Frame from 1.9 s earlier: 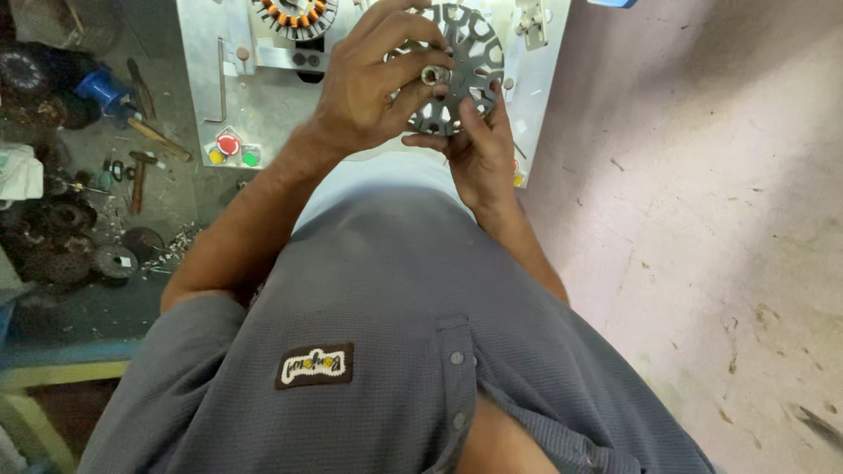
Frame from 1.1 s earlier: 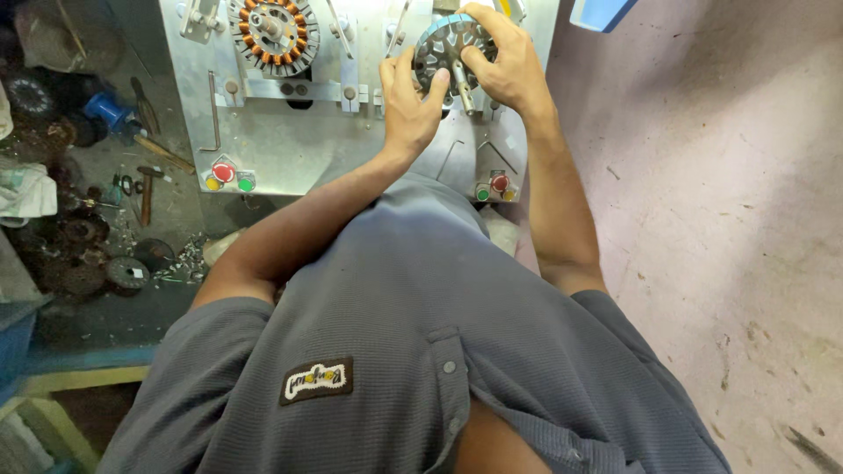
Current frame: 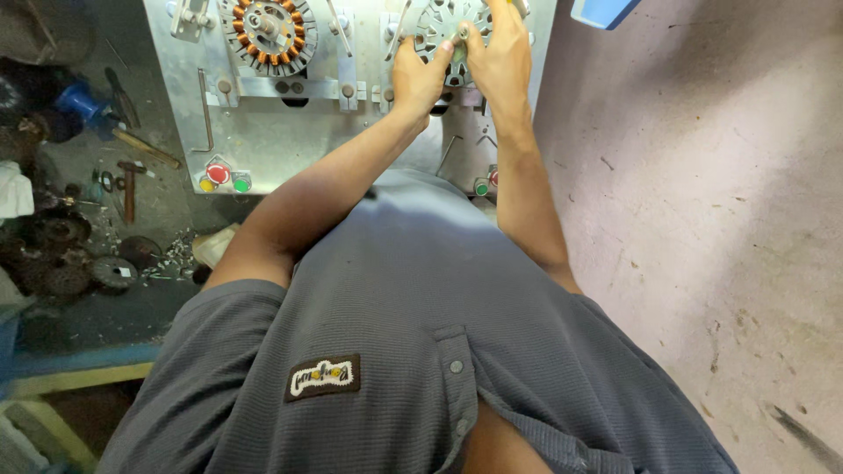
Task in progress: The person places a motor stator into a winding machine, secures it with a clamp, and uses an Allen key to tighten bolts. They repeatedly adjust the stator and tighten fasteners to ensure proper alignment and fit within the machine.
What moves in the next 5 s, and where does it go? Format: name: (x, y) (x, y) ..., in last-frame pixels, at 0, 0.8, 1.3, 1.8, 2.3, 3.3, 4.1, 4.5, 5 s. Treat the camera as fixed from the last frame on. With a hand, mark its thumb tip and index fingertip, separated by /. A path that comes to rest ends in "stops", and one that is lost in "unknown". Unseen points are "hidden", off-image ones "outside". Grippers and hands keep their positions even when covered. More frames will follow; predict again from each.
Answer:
grey unwound motor stator with shaft: (454, 37) (450, 29) (454, 16) (454, 31) (453, 37) (449, 26) stops
silver Allen key: (486, 140) hidden hidden hidden hidden (483, 142) (465, 109) (462, 97) (472, 85)
left hand: (450, 40)/(429, 31) (444, 38)/(418, 18) (446, 35)/(422, 25) (423, 12)/(437, 22) (417, 23)/(435, 36) (463, 147)/(465, 141) (451, 70)/(455, 62) (445, 68)/(445, 54) (446, 65)/(445, 49)
right hand: (468, 25)/outside (474, 36)/outside (475, 35)/outside (475, 21)/outside (480, 134)/(495, 115) (491, 138)/(486, 132) (474, 121)/(469, 123) (467, 107)/(456, 116) (482, 88)/(473, 103)

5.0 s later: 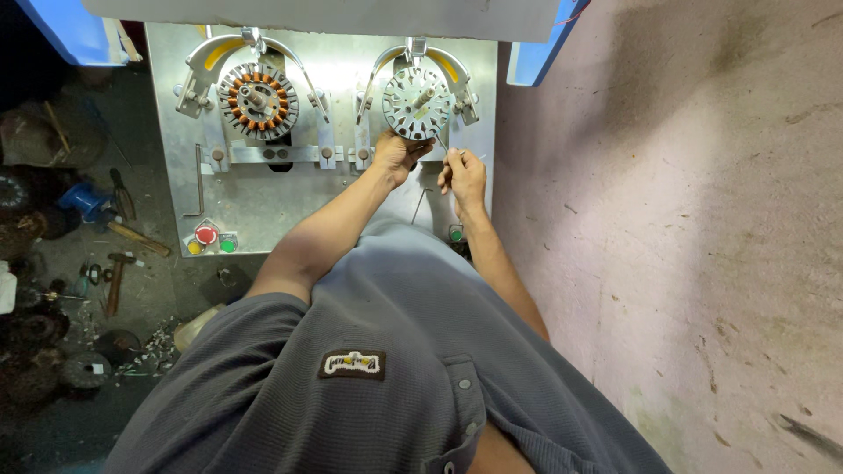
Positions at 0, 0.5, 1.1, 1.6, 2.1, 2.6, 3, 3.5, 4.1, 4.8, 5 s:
silver Allen key: (443, 146) (454, 135) (454, 140) (457, 124) (460, 127) (460, 126) (459, 128) (457, 134) (457, 125) stops
left hand: (420, 136)/(418, 124) (422, 139)/(422, 126) (450, 134)/(412, 56) (448, 130)/(418, 63) (448, 129)/(421, 60) (446, 131)/(416, 65) (448, 130)/(415, 63) (445, 129)/(416, 58) (445, 128)/(415, 57) (444, 133)/(413, 65) (445, 133)/(413, 65)
right hand: (452, 150)/(446, 163) (462, 139)/(465, 145) (455, 150)/(457, 136) (465, 147)/(467, 119) (465, 142)/(465, 122) (470, 131)/(462, 120) (468, 138)/(461, 127) (472, 125)/(457, 140) (471, 123)/(467, 135) (485, 136)/(491, 123) (467, 130)/(476, 116)

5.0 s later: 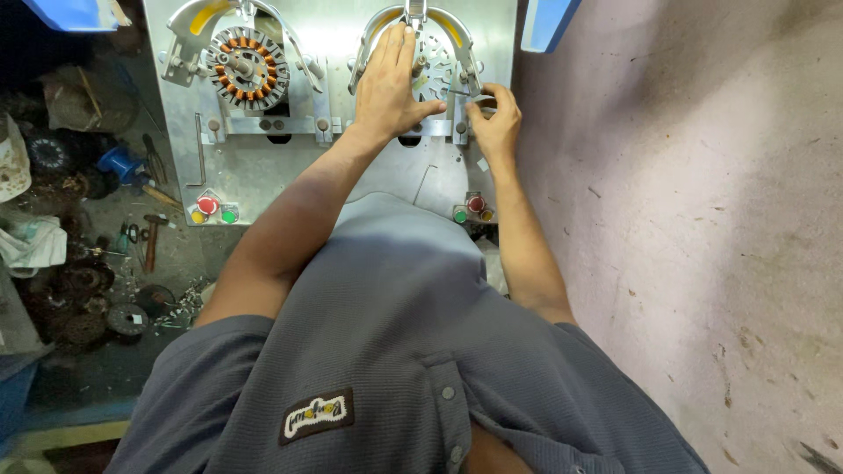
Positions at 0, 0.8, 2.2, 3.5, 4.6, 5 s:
silver Allen key: (462, 93) (458, 91) (458, 98) (458, 111) (398, 210) (399, 429)
left hand: (443, 108)/(407, 27) (442, 109)/(410, 29) (445, 106)/(411, 24) (446, 106)/(414, 22) (370, 177)/(377, 157) (316, 468)/(327, 449)
right hand: (470, 103)/(482, 88) (457, 92)/(471, 85) (462, 103)/(468, 93) (467, 108)/(456, 126) (451, 251)/(443, 262) (472, 410)/(483, 379)

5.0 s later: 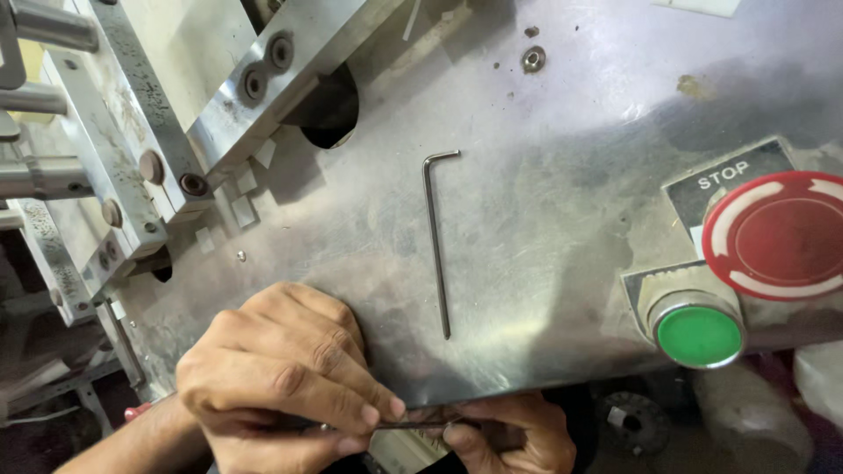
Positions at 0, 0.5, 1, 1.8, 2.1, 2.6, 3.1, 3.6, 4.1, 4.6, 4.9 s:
grey unwound motor stator with shaft: hidden hidden (407, 104) (407, 104) (407, 104) (407, 104) (407, 104) (416, 115) (417, 115) (427, 122) (427, 122)
silver Allen key: (402, 425) outside (437, 247) (432, 124) (440, 129) (451, 145) (447, 147) (451, 153) (449, 156) (440, 170) (433, 178)
left hand: (356, 430)/(367, 415) outside (412, 223)/(418, 196) (411, 119)/(416, 116) (412, 127)/(416, 123) (424, 134)/(427, 132) (428, 147)/(401, 87) (439, 150)/(406, 77) (442, 151)/(406, 76) (407, 165)/(405, 156) (415, 146)/(422, 145)
right hand: (455, 426)/(466, 401) (458, 472)/(466, 445) (467, 291)/(477, 279) (448, 146)/(451, 135) (454, 147)/(454, 139) (461, 159)/(463, 151) (466, 150)/(462, 147) (463, 156)/(456, 158) (459, 158)/(457, 162) (450, 177)/(443, 186) (440, 177)/(434, 187)

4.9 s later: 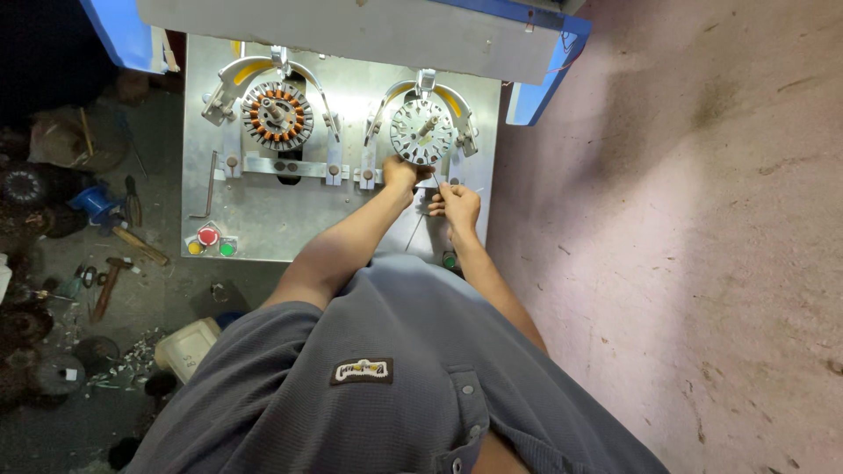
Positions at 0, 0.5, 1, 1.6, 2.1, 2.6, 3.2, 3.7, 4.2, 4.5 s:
silver Allen key: (437, 184) (429, 192) (427, 196) (425, 194) (425, 195) (429, 192) (417, 209) (406, 223) stops
left hand: (417, 158)/(423, 156) (414, 155)/(419, 159) (415, 158)/(421, 159) (415, 157)/(422, 161) (413, 156)/(420, 159) (409, 159)/(421, 160) (417, 186)/(401, 147) (445, 165)/(425, 109) stops
right hand: (444, 184)/(440, 194) (433, 191)/(429, 202) (431, 192)/(427, 201) (427, 194)/(425, 203) (426, 193)/(425, 204) (431, 194)/(436, 198) (399, 238)/(416, 233) (412, 153)/(416, 134) (411, 143)/(418, 124) (409, 149)/(418, 126)

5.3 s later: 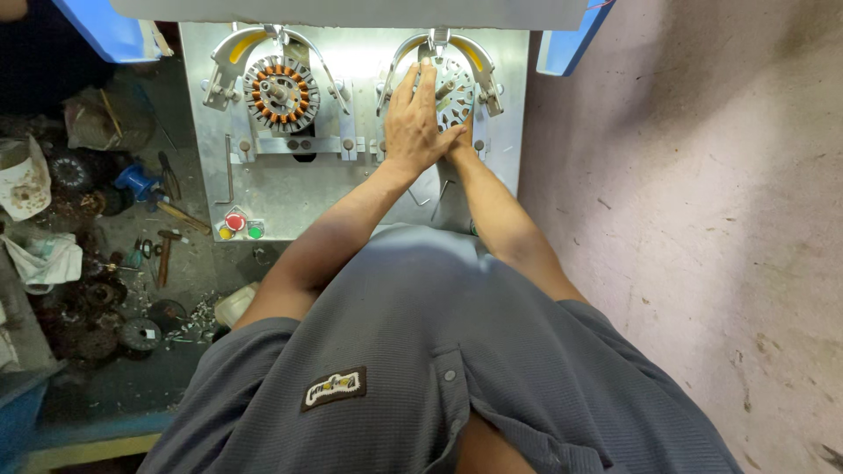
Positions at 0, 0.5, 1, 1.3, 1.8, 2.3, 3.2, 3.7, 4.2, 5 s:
left hand: (461, 132)/(431, 64) (462, 130)/(428, 65) (462, 132)/(434, 67) (463, 133)/(434, 66) (462, 130)/(436, 68) (463, 135)/(439, 73) (461, 130)/(438, 78) stops

